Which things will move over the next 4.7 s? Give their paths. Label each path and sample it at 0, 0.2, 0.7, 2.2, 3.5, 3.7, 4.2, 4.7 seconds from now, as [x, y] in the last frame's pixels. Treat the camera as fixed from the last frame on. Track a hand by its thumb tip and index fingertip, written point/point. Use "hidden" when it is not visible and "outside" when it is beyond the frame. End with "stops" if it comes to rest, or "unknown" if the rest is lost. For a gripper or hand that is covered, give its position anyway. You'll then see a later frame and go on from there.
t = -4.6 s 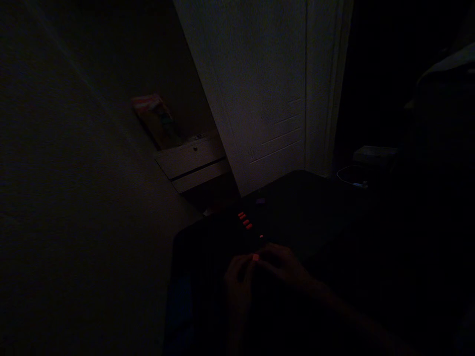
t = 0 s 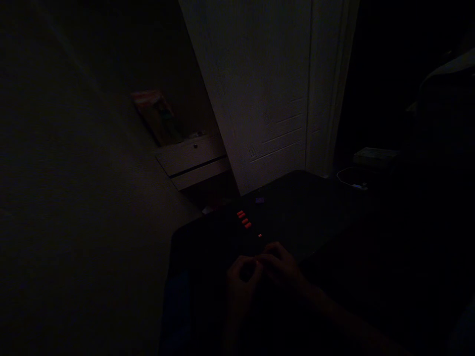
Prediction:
left hand: [260, 263]/[260, 265] [258, 262]/[258, 266] [256, 261]/[256, 263] [253, 257]/[251, 255] [251, 257]/[253, 262] [256, 258]/[251, 260] [251, 257]/[251, 256] [256, 263]/[254, 257]
right hand: [262, 264]/[255, 259] [262, 263]/[255, 258] [261, 264]/[254, 258] [263, 261]/[252, 254] [261, 267]/[252, 254] [264, 257]/[254, 246] [265, 255]/[256, 246] [263, 219]/[262, 205]

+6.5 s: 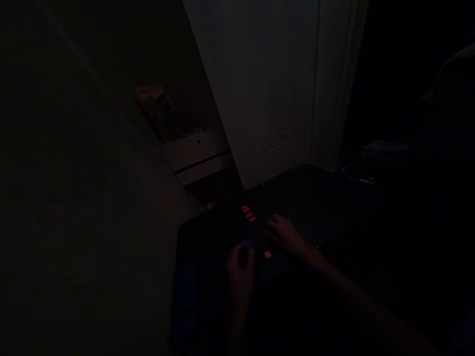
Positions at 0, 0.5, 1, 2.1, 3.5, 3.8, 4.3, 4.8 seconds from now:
right hand: [265, 230]/[263, 231] [255, 242]/[255, 242] [256, 242]/[255, 241] [257, 239]/[254, 239] [256, 244]/[254, 243] stops

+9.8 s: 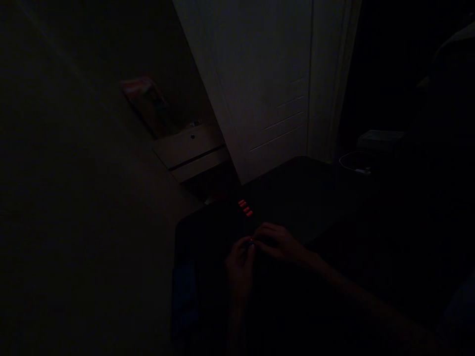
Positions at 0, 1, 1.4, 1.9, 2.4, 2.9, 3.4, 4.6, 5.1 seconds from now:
right hand: [256, 244]/[253, 242] [256, 244]/[252, 241] [256, 245]/[248, 241] [264, 248]/[257, 238] [255, 236]/[254, 232] [252, 237]/[251, 233] [253, 236]/[252, 233] [254, 242]/[248, 238] [254, 240]/[248, 237]

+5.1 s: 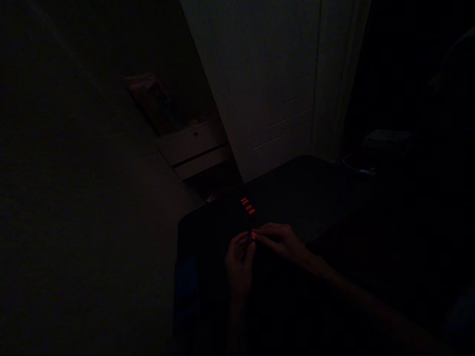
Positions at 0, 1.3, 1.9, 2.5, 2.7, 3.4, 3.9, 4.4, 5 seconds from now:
small orange cube block: [254, 235] [253, 236] [246, 235] [244, 235] [243, 235] [245, 235] stops
short red-orange stick piece: [251, 211] [251, 211] [251, 211] [251, 211] [253, 215] [258, 237] stops
left hand: [254, 242]/[247, 235] [253, 243]/[245, 235] [250, 242]/[239, 232] [248, 241]/[236, 232] [247, 241]/[235, 232] [249, 242]/[234, 232] [255, 244]/[238, 235] stops
right hand: [255, 238]/[250, 235] [255, 240]/[249, 235] [261, 218]/[254, 215] [253, 214]/[251, 212] [254, 218]/[253, 218] [255, 239]/[254, 237] stops

